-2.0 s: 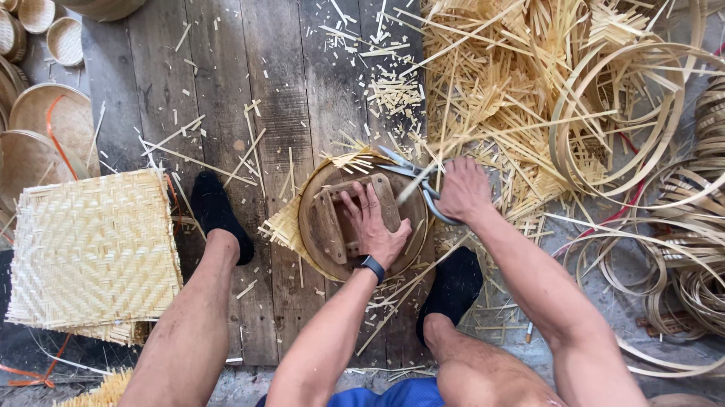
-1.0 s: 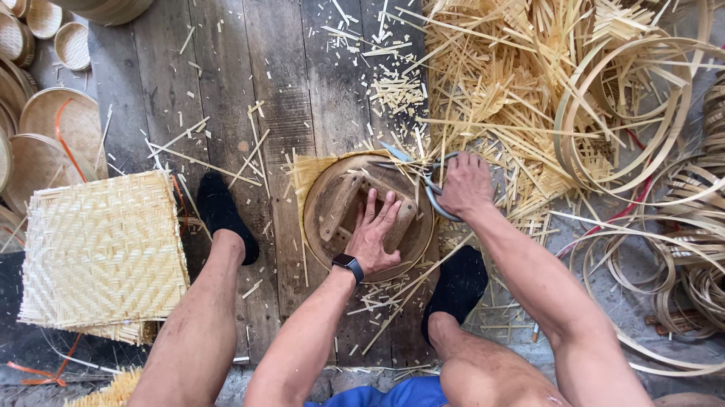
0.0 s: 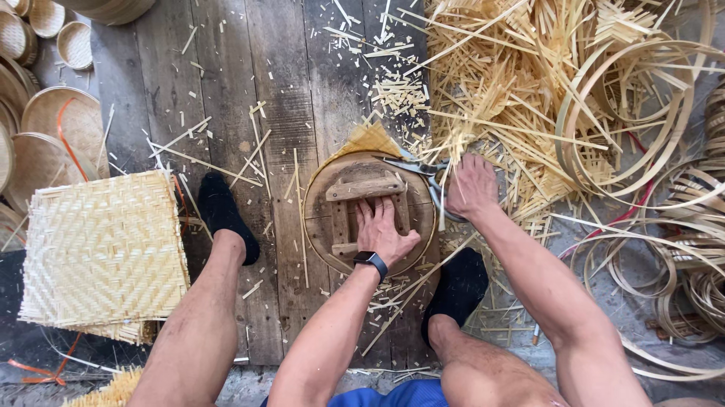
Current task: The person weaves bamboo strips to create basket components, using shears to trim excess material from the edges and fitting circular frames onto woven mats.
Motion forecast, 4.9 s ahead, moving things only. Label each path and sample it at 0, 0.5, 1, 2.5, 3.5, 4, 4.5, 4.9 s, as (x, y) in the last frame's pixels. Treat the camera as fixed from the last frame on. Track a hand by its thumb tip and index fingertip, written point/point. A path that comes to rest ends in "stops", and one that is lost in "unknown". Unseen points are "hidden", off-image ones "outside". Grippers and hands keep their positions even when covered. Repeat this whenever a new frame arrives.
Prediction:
metal shears: (432, 175) (443, 192) (437, 176) (459, 185) (497, 186) stops
round woven bamboo tray: (369, 211) (371, 211) (371, 210) (372, 222) (381, 222) (382, 219) (370, 217) (370, 215)
left hand: (413, 233)/(383, 194) (409, 246)/(390, 200) (409, 247)/(392, 201) (369, 272)/(390, 247) (414, 166)/(407, 162) (418, 169)/(404, 161) (317, 187)/(313, 188) (318, 235)/(309, 241)
right hand: (449, 182)/(467, 172) (450, 205)/(479, 190) (455, 185)/(469, 175) (463, 198)/(490, 183) (434, 227)/(443, 227) (436, 221)/(441, 224) (428, 233)/(433, 234) (429, 232)/(434, 231)

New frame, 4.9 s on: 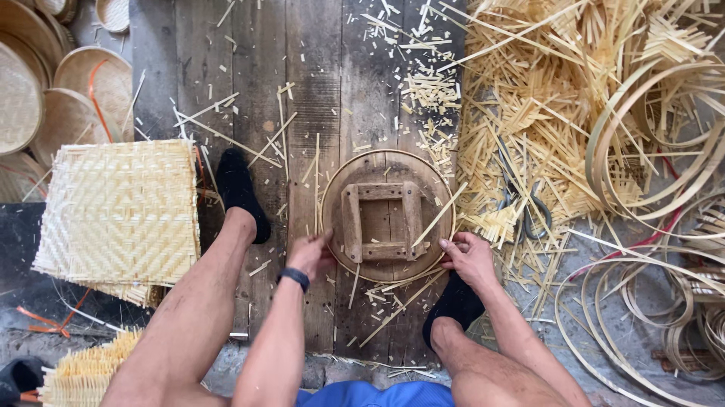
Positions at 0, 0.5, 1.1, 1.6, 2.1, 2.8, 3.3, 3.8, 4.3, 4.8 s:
round wooden mold: (385, 217) (386, 205) (383, 208) (421, 216) (495, 234) (394, 220) (367, 206) (354, 194) stops
round woven bamboo tray: (386, 217) (386, 205) (387, 206) (385, 173) (347, 153) outside stops
square woven bamboo mat: (120, 213) (120, 213) (120, 213) (120, 213) (120, 213) (121, 231) (113, 226) (119, 229) (120, 223) (20, 145)
left hand: (330, 230)/(320, 235) (355, 258)/(353, 252) (340, 221)/(337, 221) (335, 207)/(332, 185) (327, 202)/(336, 198) (208, 231)/(160, 227) (160, 227)/(157, 230) (197, 243)/(149, 239) (203, 243)/(168, 240) (54, 215)/(38, 182)
right hand: (443, 241)/(447, 240) (444, 234)/(448, 227) (421, 223)/(439, 200) (457, 214)/(449, 185) (545, 250)/(539, 229) (478, 203)/(453, 178) (428, 238)/(420, 231) (440, 249)/(431, 253) (437, 248)/(433, 255) (440, 232)/(433, 237)

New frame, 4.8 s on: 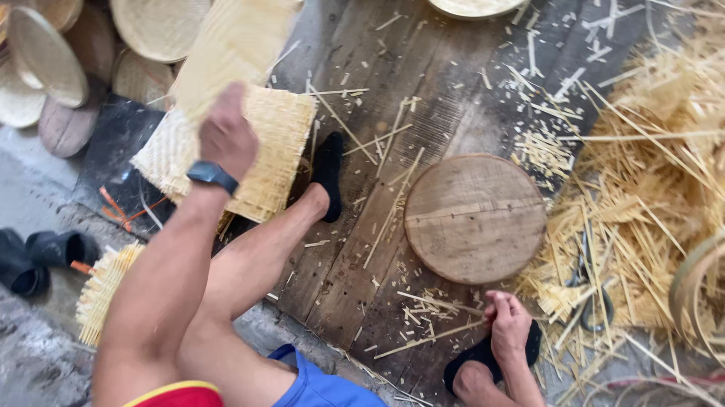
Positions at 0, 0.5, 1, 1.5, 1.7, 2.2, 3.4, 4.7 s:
square woven bamboo mat: (236, 51) (496, 237) (491, 233) (544, 259) (521, 239) (482, 237) (509, 251) (509, 251)
bamboo hoop: hidden hidden hidden hidden hidden outside (578, 235) (517, 296)
left hand: (235, 114)/(240, 84) (423, 291)/(443, 272) (425, 220)/(418, 210) (493, 300)/(497, 297) (457, 240)/(448, 244) (428, 222)/(422, 213) (459, 178)/(459, 214) (491, 222)/(477, 244)
right hand: (501, 294)/(489, 296) (540, 292)/(543, 289) (518, 272)/(556, 256) (472, 272)/(494, 243) (471, 272)/(493, 242) (588, 289)/(618, 283) outside (592, 274)/(645, 239)

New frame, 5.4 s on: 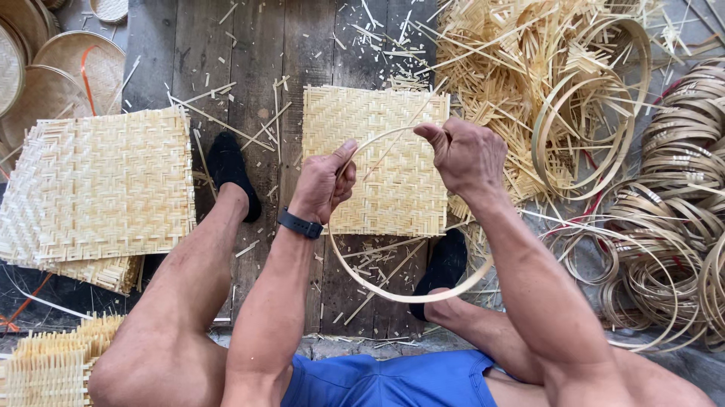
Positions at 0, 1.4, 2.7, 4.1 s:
bamboo hoop: (412, 213) (404, 191) (405, 72) (393, 98)
left hand: (348, 143)/(348, 173) (317, 137)/(326, 161) (332, 146)/(356, 142) (273, 109)/(316, 121)
right hand: (419, 132)/(455, 152) (489, 111)/(475, 142) (503, 110)/(489, 109) (529, 78)/(485, 95)

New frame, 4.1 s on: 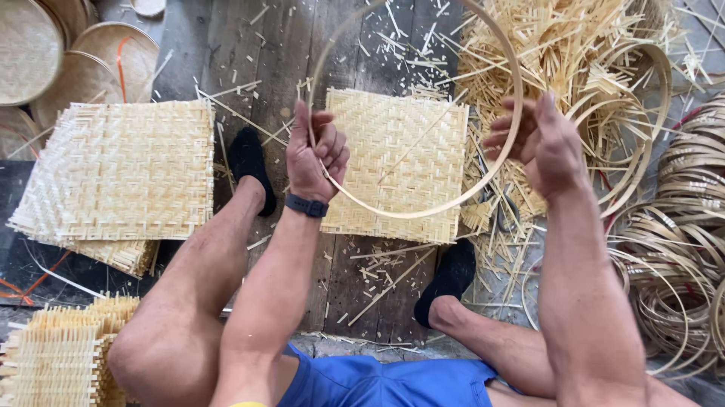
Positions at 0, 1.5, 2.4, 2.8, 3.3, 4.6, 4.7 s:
square woven bamboo mat: (393, 166) (393, 166) (393, 166) (393, 166) (393, 166) (394, 148) (393, 149)
bamboo hoop: (415, 104) (390, 144) (387, 162) (388, 162) (387, 157) (394, 137) (394, 140)
left hand: (300, 105)/(340, 120) (303, 134)/(308, 138) (326, 167)/(319, 164) (328, 167)/(323, 166) (329, 165)/(321, 163) (394, 108)/(396, 105) (394, 107)/(395, 106)
right hand: (553, 95)/(507, 108) (458, 162)/(459, 152) (448, 180)/(453, 175) (447, 180)/(450, 175) (446, 177)/(449, 173) (430, 112)/(435, 99) (444, 105)/(443, 86)

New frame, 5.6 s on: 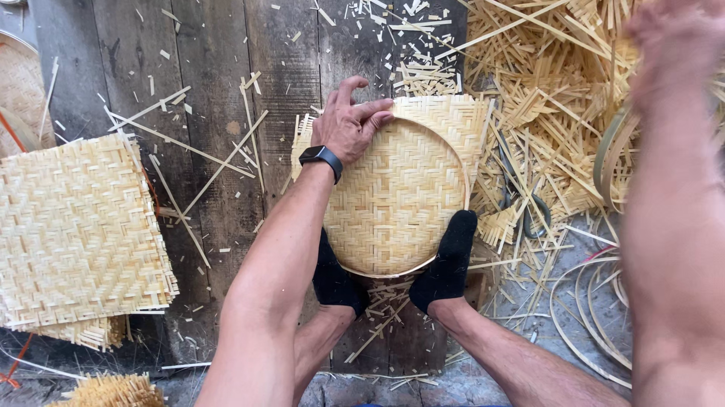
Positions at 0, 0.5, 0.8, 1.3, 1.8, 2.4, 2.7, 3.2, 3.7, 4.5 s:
round wooden mold: hidden hidden hidden hidden hidden hidden hidden hidden (408, 201) (393, 211)
square woven bamboo mat: (389, 189) (394, 195) (395, 198) (395, 202) (390, 203) (376, 219) (376, 219) (380, 207) (409, 225) (400, 225)
bamboo hoop: (389, 196) (395, 196) (396, 198) (397, 203) (391, 203) (376, 220) (376, 220) (380, 208) (409, 230) (399, 225)
left hand: (391, 118)/(388, 107) (396, 109)/(380, 122) (395, 109)/(374, 129) (401, 111)/(380, 127) (355, 116)/(341, 126) (263, 153)/(279, 157) (238, 194)/(258, 207) (274, 179)/(286, 185) (255, 179)/(292, 176) (367, 234)/(325, 202)

